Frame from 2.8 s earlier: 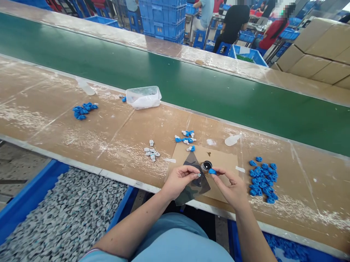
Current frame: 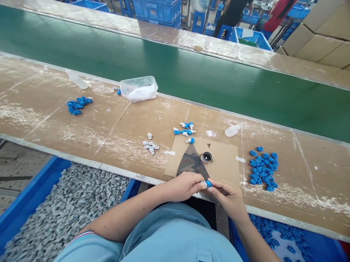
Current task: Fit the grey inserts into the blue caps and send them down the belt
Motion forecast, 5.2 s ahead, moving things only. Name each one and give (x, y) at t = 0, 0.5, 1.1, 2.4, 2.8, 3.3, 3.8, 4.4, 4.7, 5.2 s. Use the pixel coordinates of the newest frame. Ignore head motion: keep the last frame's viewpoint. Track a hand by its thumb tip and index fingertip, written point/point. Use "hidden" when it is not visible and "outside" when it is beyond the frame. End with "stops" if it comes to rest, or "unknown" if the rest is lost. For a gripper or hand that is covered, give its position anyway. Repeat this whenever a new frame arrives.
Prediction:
bunch of assembled blue and grey caps: (186, 131) (186, 131) (186, 131) (195, 125) (209, 90) (220, 92) stops
blue cap: (208, 184) (205, 204) (205, 195) hidden hidden hidden hidden hidden hidden hidden
grey insert: (204, 185) (201, 203) (201, 193) hidden hidden hidden hidden hidden hidden hidden
blue cap: hidden hidden hidden hidden hidden (255, 181) (245, 175) (227, 165) (218, 159) (212, 158)
grey insert: hidden hidden hidden hidden hidden hidden hidden (166, 138) (168, 137) (180, 149)
left hand: (205, 185)/(200, 192) (198, 203)/(200, 205) (204, 195)/(196, 203) (196, 133)/(190, 118) (205, 97)/(203, 92) (200, 111)/(198, 100) (142, 147)/(136, 139) (165, 141)/(168, 137) (167, 139)/(170, 140) (168, 138)/(173, 137)
right hand: (209, 189)/(207, 183) (211, 210)/(209, 203) (207, 197)/(204, 193) (249, 183)/(247, 177) (269, 190)/(264, 185) (251, 182)/(248, 178) (246, 175)/(245, 172) (225, 167)/(223, 161) (218, 161)/(216, 157) (214, 160)/(209, 156)

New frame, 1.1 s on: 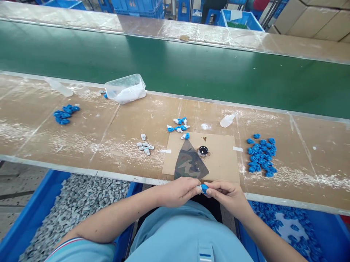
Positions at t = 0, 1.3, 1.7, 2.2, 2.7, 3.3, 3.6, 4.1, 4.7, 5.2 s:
bunch of assembled blue and grey caps: (180, 127) (187, 120) (199, 81) (209, 82) stops
blue cap: hidden hidden hidden (255, 169) (244, 164) (224, 157) (214, 152) (208, 151) (200, 163) (200, 168)
grey insert: hidden hidden hidden hidden hidden (161, 137) (162, 136) (175, 146) (195, 164) (195, 168)
left hand: (203, 189)/(196, 198) (191, 128)/(184, 113) (197, 89)/(194, 84) (193, 105)/(190, 93) (138, 148)/(131, 142) (161, 140)/(163, 136) (162, 138)/(165, 138) (162, 137)/(168, 135) (196, 166)/(197, 161) (199, 171)/(199, 162)
right hand: (207, 191)/(203, 187) (248, 171)/(246, 165) (268, 175)/(263, 172) (250, 170)/(247, 166) (245, 164)/(244, 161) (223, 159)/(220, 153) (215, 154)/(213, 150) (210, 153)/(205, 150) (204, 166)/(199, 162) (202, 170)/(199, 169)

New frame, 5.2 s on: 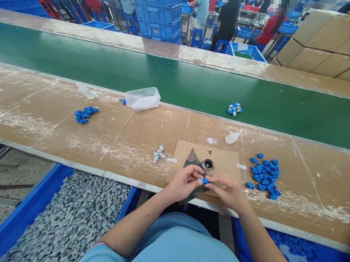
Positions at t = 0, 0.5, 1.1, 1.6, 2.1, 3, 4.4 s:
blue cap: (206, 181) (201, 156) (195, 131) stops
grey insert: (200, 180) (196, 157) (192, 132) stops
blue cap: (250, 186) (250, 185) (250, 184) (219, 168) (214, 166) (207, 181) (188, 137)
grey insert: hidden hidden hidden (167, 145) (191, 167) (202, 181) (184, 138)
left hand: (204, 184)/(203, 175) (197, 159)/(196, 154) (177, 143)/(180, 139) (169, 147)/(171, 145) (196, 170)/(194, 165) (206, 183)/(206, 175) (163, 159)/(165, 157)
right hand: (207, 184)/(203, 182) (235, 180)/(230, 175) (246, 182)/(245, 180) (221, 170)/(218, 165) (214, 167)/(211, 163) (208, 184)/(206, 183) (236, 169)/(233, 167)

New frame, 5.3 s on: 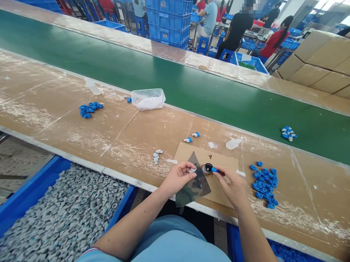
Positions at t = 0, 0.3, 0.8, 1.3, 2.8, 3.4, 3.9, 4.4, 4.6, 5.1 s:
blue cap: (214, 170) (211, 174) (206, 183) (206, 188) (189, 142) stops
grey insert: (192, 170) (199, 173) (201, 182) (203, 187) (185, 142) stops
blue cap: hidden hidden hidden hidden (244, 180) (212, 169) (213, 174) (205, 180) (208, 179) (190, 144)
grey insert: hidden hidden hidden hidden hidden (187, 166) (198, 172) (200, 179) (205, 178) (187, 146)
left hand: (198, 173)/(196, 170) (201, 177)/(199, 170) (201, 185)/(206, 179) (202, 188)/(208, 184) (160, 151)/(163, 151) (191, 167)/(192, 166) (200, 176)/(198, 171) (203, 183)/(203, 177) (207, 180)/(204, 175) (184, 151)/(187, 144)
right hand: (215, 172)/(212, 168) (213, 177)/(210, 172) (208, 186)/(204, 184) (208, 191)/(204, 188) (243, 182)/(239, 176) (216, 171)/(211, 167) (215, 177)/(211, 172) (207, 184)/(203, 181) (209, 183)/(204, 178) (251, 182)/(249, 182)

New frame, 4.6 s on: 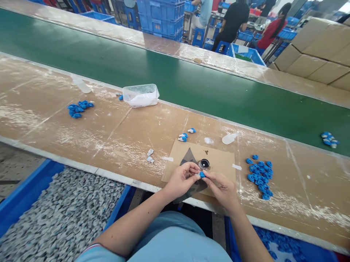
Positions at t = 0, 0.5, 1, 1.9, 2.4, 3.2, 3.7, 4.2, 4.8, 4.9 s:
blue cap: (202, 175) (184, 140) stops
grey insert: (198, 175) (181, 143) stops
blue cap: hidden (247, 176) (241, 171) (209, 164) (201, 174) (204, 179) (182, 140) (179, 146) stops
grey insert: hidden hidden hidden (191, 168) (196, 174) (199, 179) (178, 139) (175, 145) stops
blue cap: hidden hidden hidden hidden hidden hidden (253, 177) (235, 172) (210, 165) (209, 164)
grey insert: hidden hidden hidden (147, 162) (147, 162) (147, 162) (147, 162) (146, 161) (176, 167) (178, 168)
left hand: (202, 175)/(199, 171) (179, 147)/(182, 141) (151, 152)/(155, 151) (194, 171)/(195, 167) (200, 177)/(200, 169) (204, 182)/(201, 175) (179, 143)/(180, 138) (150, 162)/(151, 156) (180, 168)/(177, 165) (184, 168)/(182, 164)
right hand: (204, 178)/(199, 174) (246, 175)/(244, 174) (237, 171)/(236, 168) (212, 167)/(207, 162) (204, 177)/(199, 172) (204, 183)/(201, 179) (253, 176)/(251, 174) unknown

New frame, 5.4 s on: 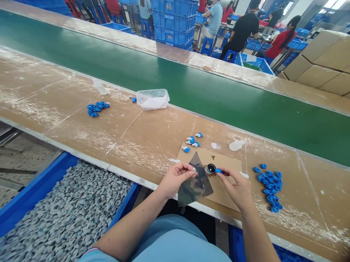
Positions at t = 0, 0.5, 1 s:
blue cap: (218, 171) (206, 179) (209, 187)
grey insert: (195, 172) (201, 180) (204, 186)
left hand: (196, 172)/(192, 171) (206, 181)/(203, 178) (209, 191)/(205, 187)
right hand: (218, 173)/(216, 169) (209, 182)/(205, 178) (209, 190)/(205, 187)

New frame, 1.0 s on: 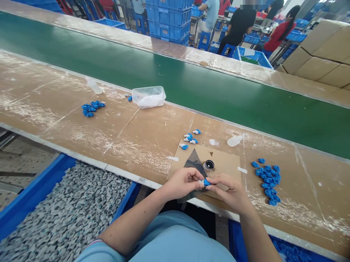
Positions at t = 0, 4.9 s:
left hand: (207, 187)/(203, 183) (98, 192)/(107, 185)
right hand: (207, 186)/(204, 183) (111, 184)/(115, 183)

